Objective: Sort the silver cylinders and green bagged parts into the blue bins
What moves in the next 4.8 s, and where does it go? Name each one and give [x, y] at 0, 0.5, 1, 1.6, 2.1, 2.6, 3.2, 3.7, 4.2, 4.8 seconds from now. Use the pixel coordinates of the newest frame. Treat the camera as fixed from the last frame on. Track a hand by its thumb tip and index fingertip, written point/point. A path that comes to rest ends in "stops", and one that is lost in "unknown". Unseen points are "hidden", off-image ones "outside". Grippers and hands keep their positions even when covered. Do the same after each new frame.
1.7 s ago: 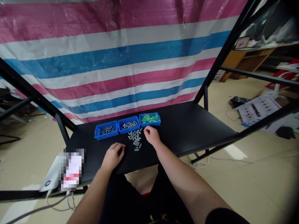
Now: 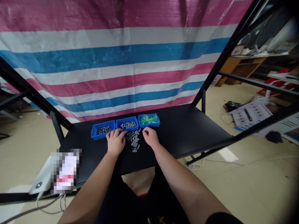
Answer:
left hand: [123, 137]/[127, 132] [128, 138]/[130, 138] [124, 138]/[125, 137] [108, 129]/[108, 129] [111, 131]/[111, 133] [135, 148]/[139, 143] [132, 149]/[133, 148] [125, 138]/[127, 138] [121, 143]/[123, 141] [121, 129]/[121, 127]

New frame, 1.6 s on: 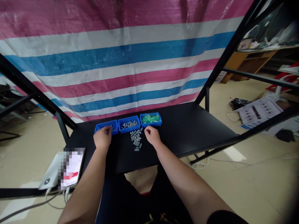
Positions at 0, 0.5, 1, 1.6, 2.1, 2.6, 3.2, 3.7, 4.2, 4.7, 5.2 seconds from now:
left hand: [110, 129]/[110, 129] [113, 131]/[113, 132] [137, 147]/[141, 142] [134, 148]/[135, 147] [127, 138]/[129, 137] [123, 142]/[125, 140] [123, 128]/[123, 127] [124, 131]/[125, 127] [133, 143]/[135, 140] [125, 129]/[125, 127] [127, 131]/[128, 128]

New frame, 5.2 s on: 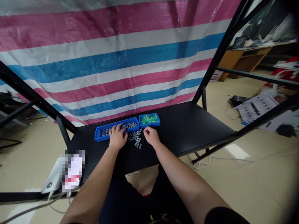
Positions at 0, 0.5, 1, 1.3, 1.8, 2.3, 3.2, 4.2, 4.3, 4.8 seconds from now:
left hand: [126, 133]/[127, 129] [136, 143]/[134, 143] [126, 130]/[125, 130] [125, 129]/[125, 130] [137, 145]/[139, 143] [125, 129]/[125, 128] [138, 143]/[139, 142] [129, 134]/[131, 131] [135, 139]/[137, 135] [137, 139]/[137, 138]

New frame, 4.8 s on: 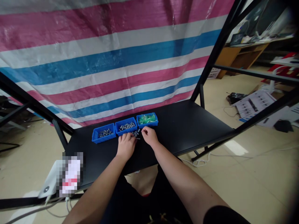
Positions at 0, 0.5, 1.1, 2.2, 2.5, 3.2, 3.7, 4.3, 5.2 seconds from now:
left hand: [135, 140]/[135, 139] [122, 130]/[124, 130] [137, 138]/[137, 138] [136, 140]/[136, 137] [128, 131]/[128, 129] [130, 131]/[131, 129] [138, 138]/[139, 136] [134, 131]/[134, 129] [119, 139]/[121, 135]

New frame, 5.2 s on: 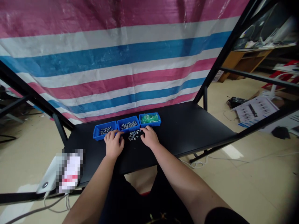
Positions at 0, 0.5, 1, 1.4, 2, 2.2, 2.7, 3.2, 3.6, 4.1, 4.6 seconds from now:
left hand: [122, 138]/[123, 133] [119, 141]/[120, 139] [120, 141]/[121, 140] [120, 141]/[121, 141] [120, 141]/[121, 141] [120, 141]/[121, 141] [120, 142]/[122, 141] [122, 142]/[124, 140] [126, 144]/[129, 140] stops
right hand: [144, 134]/[140, 129] [143, 135]/[139, 133] [136, 126]/[132, 126] [133, 130]/[130, 127] [132, 132]/[129, 128] [137, 133]/[134, 130] [138, 136]/[133, 134] [138, 134]/[135, 132] [138, 129]/[135, 129] [138, 129]/[135, 127] [137, 134]/[134, 132]

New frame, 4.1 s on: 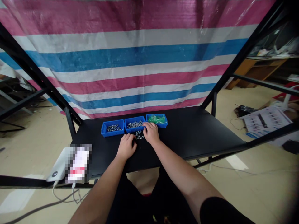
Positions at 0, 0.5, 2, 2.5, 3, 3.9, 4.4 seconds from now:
left hand: [134, 142]/[136, 139] [133, 142]/[135, 140] [135, 142]/[137, 137] [134, 140]/[136, 139] [132, 139]/[134, 139] [142, 139]/[144, 137] [124, 128]/[125, 126]
right hand: [145, 128]/[142, 126] [143, 133]/[140, 131] [144, 128]/[142, 125] [146, 136]/[145, 135] [146, 136]/[144, 135] [145, 137]/[144, 137] [145, 134]/[144, 133]

